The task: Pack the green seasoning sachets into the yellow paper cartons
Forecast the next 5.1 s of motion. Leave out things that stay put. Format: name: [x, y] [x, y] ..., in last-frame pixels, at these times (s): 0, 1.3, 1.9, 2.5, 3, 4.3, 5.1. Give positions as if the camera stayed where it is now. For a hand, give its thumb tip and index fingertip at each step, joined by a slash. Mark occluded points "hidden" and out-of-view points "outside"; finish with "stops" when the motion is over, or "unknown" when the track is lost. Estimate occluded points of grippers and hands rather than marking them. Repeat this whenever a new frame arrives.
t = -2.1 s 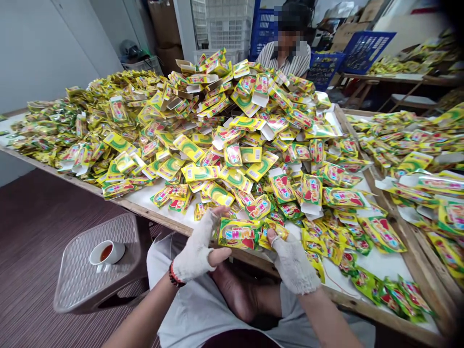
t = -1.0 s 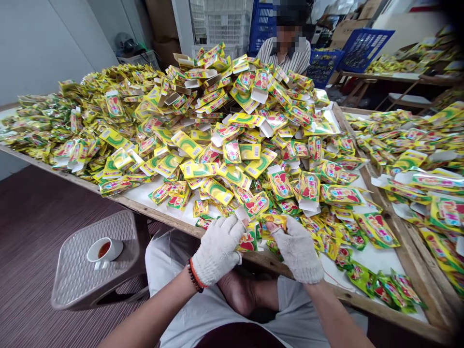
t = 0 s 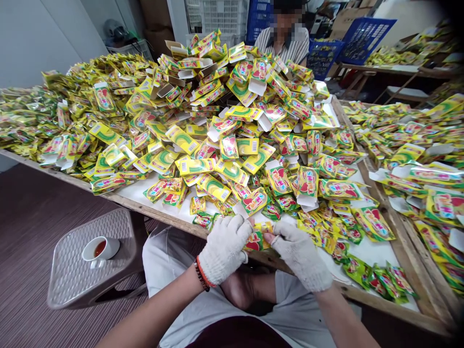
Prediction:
yellow paper carton: [214, 188] [214, 188] [214, 188] [214, 188] [209, 193] [240, 233] [240, 244]
bunch of green sachets: hidden [220, 225] [239, 217] [246, 226] [265, 223] [259, 228] hidden
left hand: [241, 249]/[252, 222] [193, 209]/[196, 204] [212, 209]/[206, 204] [239, 224]/[235, 217] [220, 199]/[220, 193] [234, 242]/[239, 219] [243, 240]/[239, 240]

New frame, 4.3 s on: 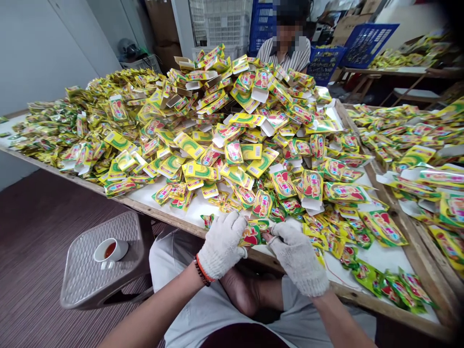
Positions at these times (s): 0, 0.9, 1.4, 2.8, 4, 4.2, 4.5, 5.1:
yellow paper carton: [245, 235] [245, 245] hidden hidden hidden hidden hidden hidden
yellow paper carton: [262, 204] [262, 204] [262, 204] [266, 205] [260, 233] [266, 236] [261, 233] [264, 239]
bunch of green and yellow sachets: hidden hidden hidden [301, 233] [285, 236] [285, 231] [285, 233] hidden
left hand: [240, 244]/[244, 222] [248, 242]/[244, 242] [220, 206]/[219, 209] [254, 206]/[273, 198] [259, 244]/[263, 223] [264, 247]/[267, 226] [260, 243]/[263, 219] [261, 246]/[264, 224]
right hand: [267, 232]/[264, 236] [254, 241]/[256, 255] [437, 222]/[388, 226] [299, 226]/[294, 220] [287, 222]/[284, 224] [285, 215]/[284, 222] [285, 232]/[280, 223] [274, 243]/[270, 255]

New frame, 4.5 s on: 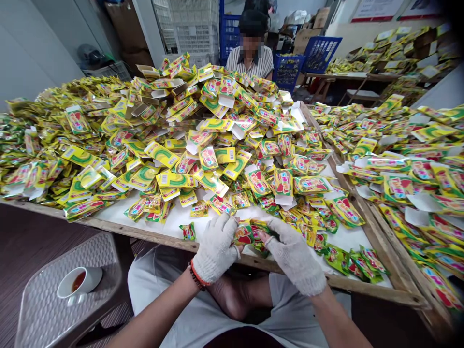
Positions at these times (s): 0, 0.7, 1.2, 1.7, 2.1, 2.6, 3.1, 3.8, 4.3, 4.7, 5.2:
yellow paper carton: [221, 205] [221, 205] [221, 205] [221, 205] [221, 205] [221, 205] [221, 205] [222, 205] [228, 219] [243, 227] [244, 231]
bunch of green sachets: hidden hidden hidden [234, 230] [239, 231] [260, 228] [257, 225] [262, 226] [263, 223] [270, 215] [270, 227]
left hand: [239, 245]/[239, 222] [240, 248]/[242, 226] [245, 236]/[244, 232] [206, 212]/[204, 217] [237, 202]/[239, 200] [242, 201]/[239, 196] unknown
right hand: [260, 230]/[256, 223] [249, 244]/[248, 256] [253, 237]/[256, 222] [305, 197]/[295, 195] [243, 233]/[241, 227] [258, 228]/[258, 223] [258, 220]/[258, 215] [265, 223]/[263, 215] [267, 220]/[265, 214] [272, 213]/[271, 207] [273, 220]/[271, 219]

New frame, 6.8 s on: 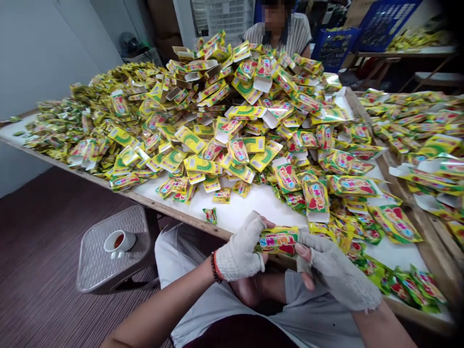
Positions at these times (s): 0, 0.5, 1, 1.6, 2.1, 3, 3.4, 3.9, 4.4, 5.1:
green seasoning sachet: [210, 216] [210, 216] [216, 207] [257, 219] [271, 223] [266, 220] [264, 220] [278, 209] [277, 223] [276, 226]
yellow seasoning sachet: [241, 189] [241, 189] [241, 189] [241, 189] [247, 200] [260, 223] [262, 223] [274, 211] [276, 227] hidden
yellow paper carton: [238, 151] [238, 151] [238, 151] [238, 151] [238, 151] [238, 151] [236, 152] [243, 185] [248, 223] [255, 229]
left hand: [261, 258]/[275, 228] [264, 257]/[268, 221] [223, 211]/[222, 208] [257, 220]/[247, 224] [248, 211]/[249, 207] [263, 212]/[255, 214] [260, 174]/[249, 166] [244, 196]/[247, 173] [252, 233]/[256, 211] [259, 238]/[261, 215]
right hand: [295, 248]/[300, 271] [285, 242]/[298, 267] [355, 206]/[338, 205] [259, 212]/[260, 218] [276, 218]/[273, 216] [267, 216]/[270, 218] [265, 217]/[262, 214] [283, 206]/[281, 204] [279, 218]/[279, 221] [279, 222]/[276, 227]

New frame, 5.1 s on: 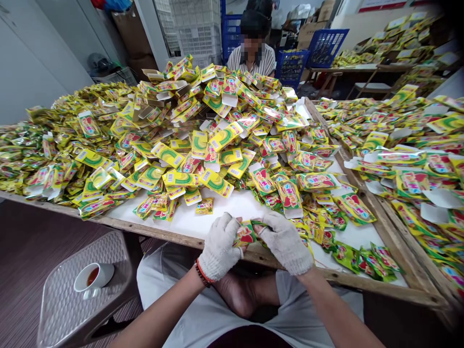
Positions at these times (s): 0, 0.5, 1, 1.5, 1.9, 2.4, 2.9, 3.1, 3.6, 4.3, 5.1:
yellow paper carton: [240, 235] [245, 236] [282, 212] hidden hidden hidden hidden hidden hidden hidden hidden
bunch of yellow and green sachets: hidden hidden [277, 238] [273, 235] [289, 228] [277, 231] [265, 226] [267, 232] [275, 224] [277, 222] [269, 231]
yellow paper carton: [216, 183] [216, 183] [216, 183] [216, 183] [216, 183] [216, 183] [216, 183] [216, 184] [255, 241] [238, 222] [247, 234]
left hand: [243, 244]/[242, 221] [244, 247]/[248, 223] [258, 215]/[256, 207] [268, 241]/[266, 229] [257, 237]/[260, 232] [269, 235]/[265, 227] [246, 207]/[237, 206] [227, 188]/[222, 194] [229, 202]/[230, 201] [245, 232]/[240, 217] [245, 246]/[255, 223]
right hand: [258, 225]/[257, 230] [251, 241]/[243, 247] [304, 209]/[308, 217] [284, 238]/[277, 226] [292, 229]/[295, 232] [282, 230]/[277, 228] [266, 228]/[265, 217] [269, 230]/[267, 226] [276, 224]/[272, 214] [277, 218]/[275, 213] [268, 224]/[265, 224]

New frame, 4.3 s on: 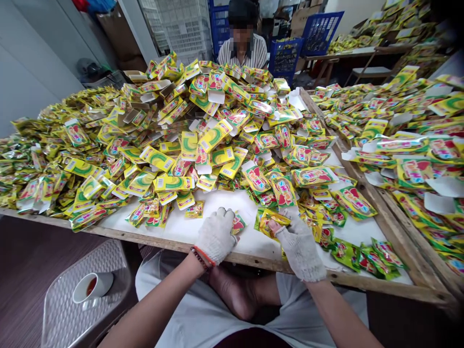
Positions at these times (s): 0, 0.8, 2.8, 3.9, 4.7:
bunch of yellow and green sachets: [271, 223] [264, 233] hidden hidden hidden
yellow paper carton: [233, 224] [241, 238] hidden hidden hidden
bunch of yellow and green sachets: hidden hidden [294, 231] [263, 242] [268, 231]
left hand: [240, 236]/[233, 219] [239, 250]/[249, 225] [266, 225]/[269, 205] [255, 229]/[252, 237] [269, 230]/[260, 234]
right hand: [270, 220]/[269, 214] [262, 227]/[259, 226] [300, 224]/[298, 219] [271, 254]/[266, 218] [275, 234]/[272, 217]

